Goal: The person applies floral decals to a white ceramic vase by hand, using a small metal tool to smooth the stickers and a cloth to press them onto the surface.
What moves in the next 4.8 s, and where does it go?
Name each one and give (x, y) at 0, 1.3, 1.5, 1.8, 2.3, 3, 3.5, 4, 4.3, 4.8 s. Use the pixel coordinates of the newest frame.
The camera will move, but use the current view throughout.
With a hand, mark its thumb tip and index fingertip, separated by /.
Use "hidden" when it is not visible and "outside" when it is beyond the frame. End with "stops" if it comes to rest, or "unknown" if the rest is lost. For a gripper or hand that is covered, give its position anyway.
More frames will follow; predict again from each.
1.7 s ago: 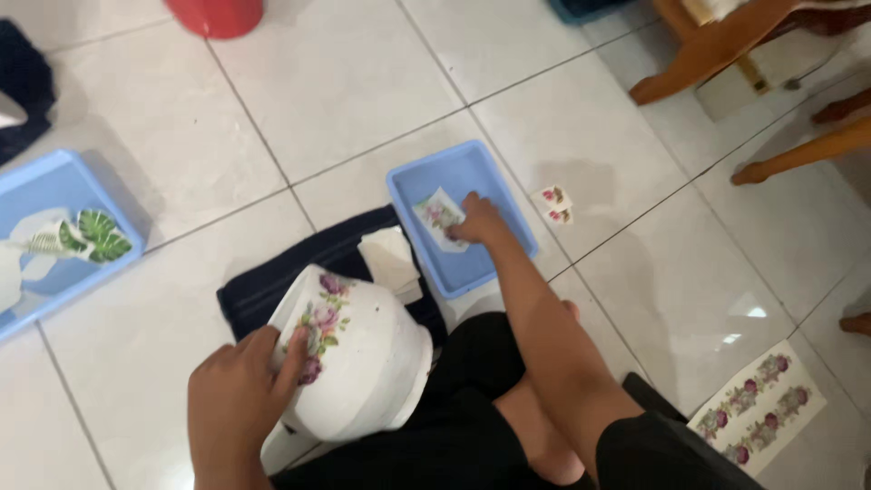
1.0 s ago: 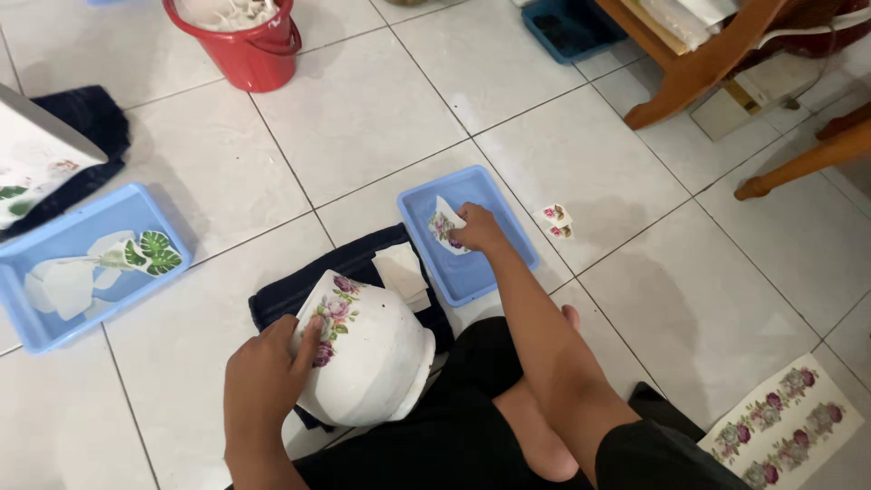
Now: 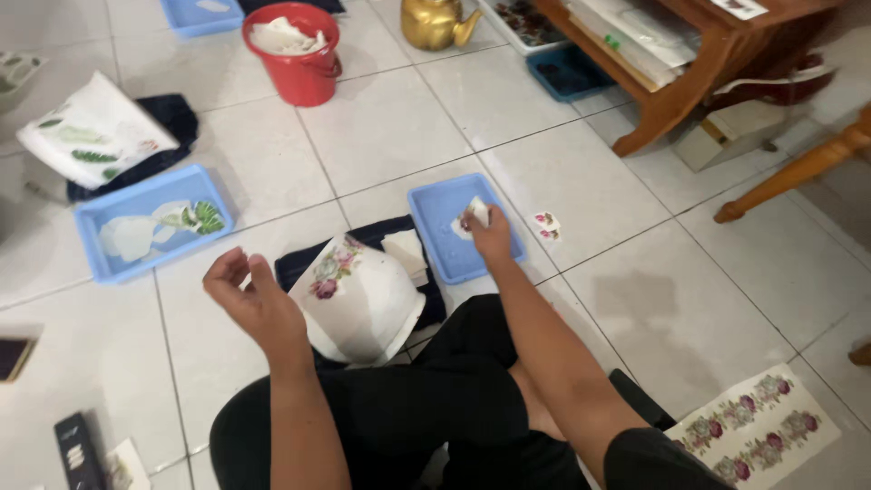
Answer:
white ceramic vase: (355, 301) (353, 306) (355, 304) (354, 309) (376, 291) stops
rose floral decal: (471, 218) (206, 289) (233, 289) (252, 288) (317, 272) (311, 266) (300, 265) (319, 286) (320, 281) (322, 272)
white decal backing paper: (474, 216) (201, 296) (228, 295) (248, 290) (313, 275) (309, 267) (300, 267) (322, 283) (322, 279) (323, 271)
left hand: (251, 258)/(228, 253) (189, 289)/(181, 292) (211, 291)/(202, 289) (232, 290)/(222, 282) (301, 272)/(294, 271) (290, 259)/(282, 256) (302, 272)/(267, 254) (311, 289)/(306, 276) (317, 290)/(310, 286) (315, 281)/(302, 277)
right hand: (468, 213)/(475, 210) (343, 318)/(317, 244) (330, 323)/(353, 239) (322, 321)/(353, 234) (373, 268)/(375, 227) (358, 266)/(359, 225) (316, 278)/(317, 265) (326, 259)/(322, 252) (331, 260)/(339, 257) (334, 262)/(336, 245)

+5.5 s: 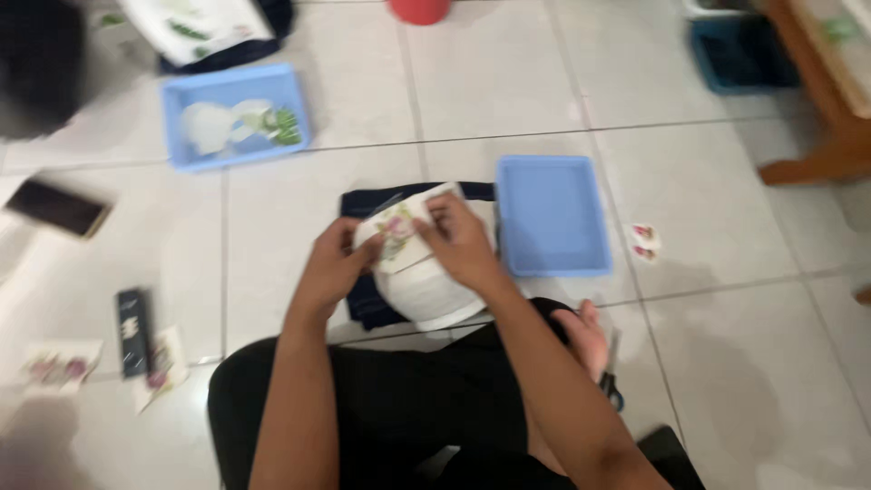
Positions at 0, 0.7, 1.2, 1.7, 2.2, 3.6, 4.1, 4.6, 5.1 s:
rose floral decal: (396, 230) (404, 233) (402, 236) (400, 230) (395, 233) (441, 215) (405, 237) (403, 242) (392, 239)
white decal backing paper: (401, 233) (408, 238) (403, 238) (425, 225) (511, 184) (447, 209) (409, 232) stops
left hand: (381, 236)/(372, 231) (385, 239)/(377, 230) (385, 235)/(380, 227) (383, 234)/(375, 227) (381, 233)/(375, 234) (426, 214)/(410, 203) (389, 244)/(370, 226) (385, 257)/(375, 244) (373, 248)/(364, 234)
right hand: (417, 219)/(422, 209) (425, 227)/(433, 219) (432, 220)/(437, 216) (451, 203)/(451, 207) (538, 168)/(542, 171) (484, 179)/(459, 184) (419, 222)/(415, 205) (418, 221)/(425, 207) (438, 215)/(444, 203)

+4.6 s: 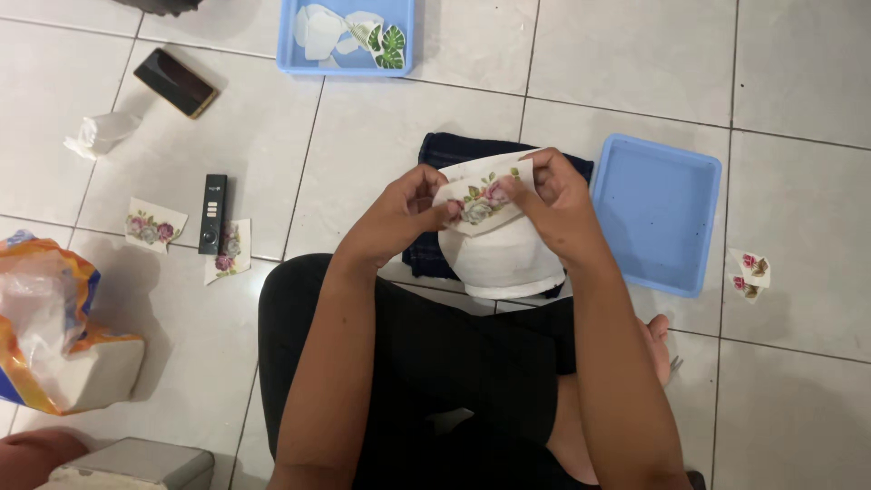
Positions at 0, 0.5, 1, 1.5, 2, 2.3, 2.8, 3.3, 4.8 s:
rose floral decal: (483, 199) (472, 192) (471, 194) (467, 199) (460, 201) (468, 202) (466, 200) (475, 196) (485, 195)
white decal backing paper: (486, 196) (492, 195) (525, 187) (605, 166) (631, 152) (581, 155) (530, 165) (545, 161) (545, 163)
left hand: (461, 209)/(454, 193) (449, 197)/(444, 179) (446, 192)/(440, 180) (440, 189)/(434, 184) (439, 195)/(428, 190) (446, 193)/(435, 187) (444, 194)/(434, 188) (453, 193)/(444, 188) (500, 186)/(442, 177)
right hand: (505, 180)/(517, 168) (528, 180)/(539, 168) (568, 170)/(578, 158) (659, 153)/(670, 143) (669, 147)/(677, 139) (629, 150)/(613, 132) (572, 150)/(568, 139) (583, 144)/(581, 135) (582, 146)/(583, 140)

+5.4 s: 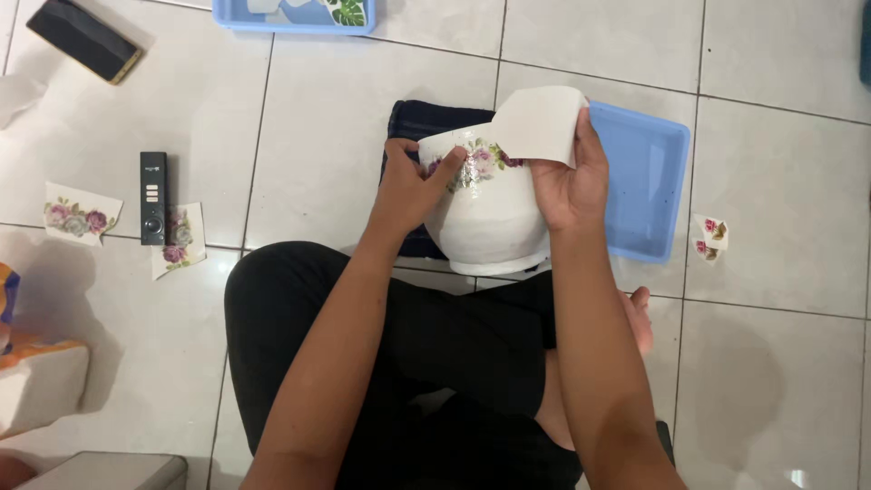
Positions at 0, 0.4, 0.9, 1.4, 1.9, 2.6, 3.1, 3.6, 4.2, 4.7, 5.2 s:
rose floral decal: (463, 165) (466, 166) (462, 161) (575, 148) (526, 137) (500, 149) (475, 172) (470, 162) (477, 159) stops
white decal backing paper: (539, 125) (545, 127) (543, 127) (555, 120) (527, 128) (506, 152) (477, 165) (470, 161) (478, 158) (481, 154) (484, 155)
left hand: (463, 153)/(417, 150) (450, 148)/(434, 167) (450, 134)/(432, 154) (631, 95)/(588, 105) (510, 105)/(500, 101) (481, 146)/(456, 133) (445, 176)/(442, 162) (439, 160)/(434, 148) (448, 157)/(446, 148) (450, 146)/(449, 137) (442, 152)/(439, 143)
right hand: (589, 115)/(572, 96) (594, 117)/(576, 98) (591, 111)/(578, 98) (582, 111)/(573, 108) (568, 110)/(548, 104) (524, 136)/(535, 117) (504, 147)/(519, 125) (584, 122)/(567, 122) (538, 122)/(531, 116) (532, 123)/(531, 130) (535, 122)/(533, 128)

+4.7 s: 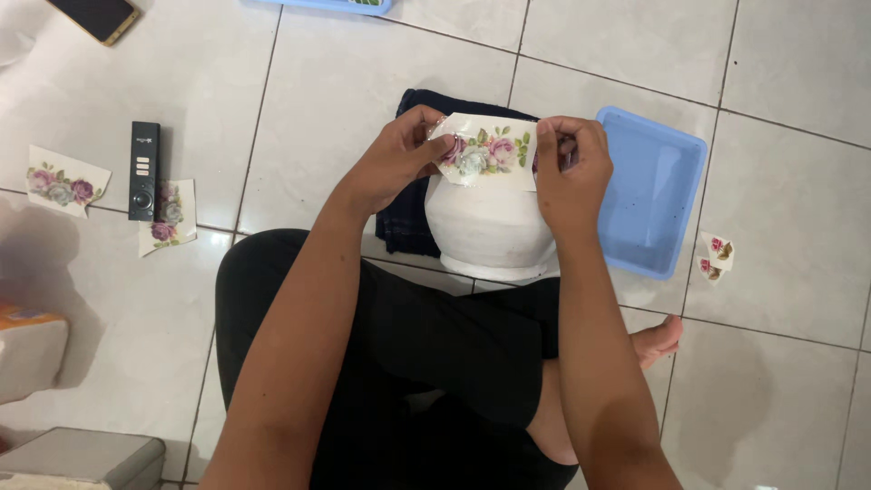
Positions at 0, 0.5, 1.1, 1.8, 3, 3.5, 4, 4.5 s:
rose floral decal: (485, 151) (483, 153) (503, 157) (496, 156) (471, 155) (645, 172) (511, 168) (467, 183)
white decal backing paper: (487, 151) (491, 153) (516, 156) (550, 156) (621, 102) (528, 163) (520, 160) (475, 178)
left hand: (455, 140)/(455, 130) (446, 146)/(444, 136) (465, 155)/(461, 147) (458, 150)/(452, 144) (462, 134)/(456, 135) (665, 169)/(659, 168) (486, 146)/(473, 130) (445, 153)/(437, 147)
right hand: (544, 124)/(542, 130) (546, 122)/(545, 129) (567, 138)/(570, 126) (602, 136)/(588, 130) (668, 123)/(659, 97) (648, 127)/(563, 96) (565, 162)/(552, 136) (504, 169)/(502, 144)

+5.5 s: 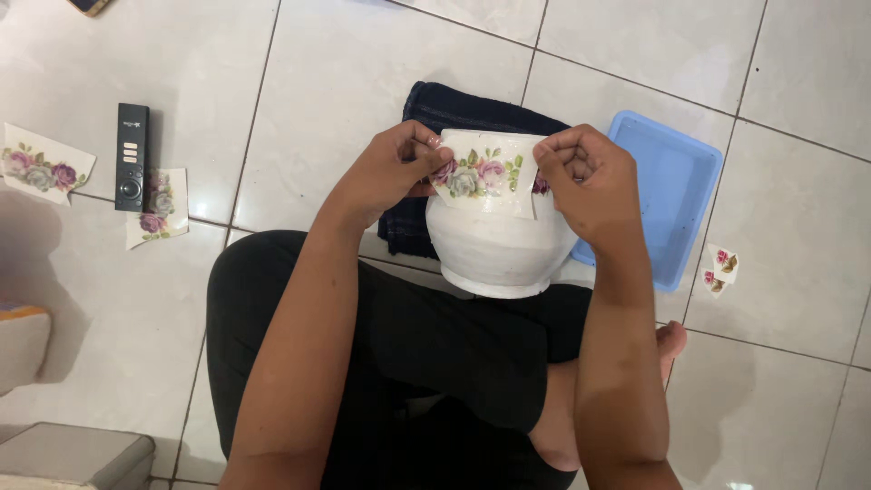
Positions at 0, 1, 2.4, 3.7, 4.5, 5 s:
white decal backing paper: (489, 174) (498, 173) (513, 169) (514, 164) (513, 165) (518, 170)
left hand: (449, 151)/(445, 151) (453, 147)/(448, 145) (455, 159)/(446, 147) (455, 183)/(446, 150) (453, 159)/(445, 149) (442, 149)/(441, 150)
right hand: (542, 152)/(540, 151) (561, 144)/(556, 146) (554, 157)/(564, 141) (514, 188)/(577, 131) (517, 180)/(559, 145) (560, 155)/(554, 150)

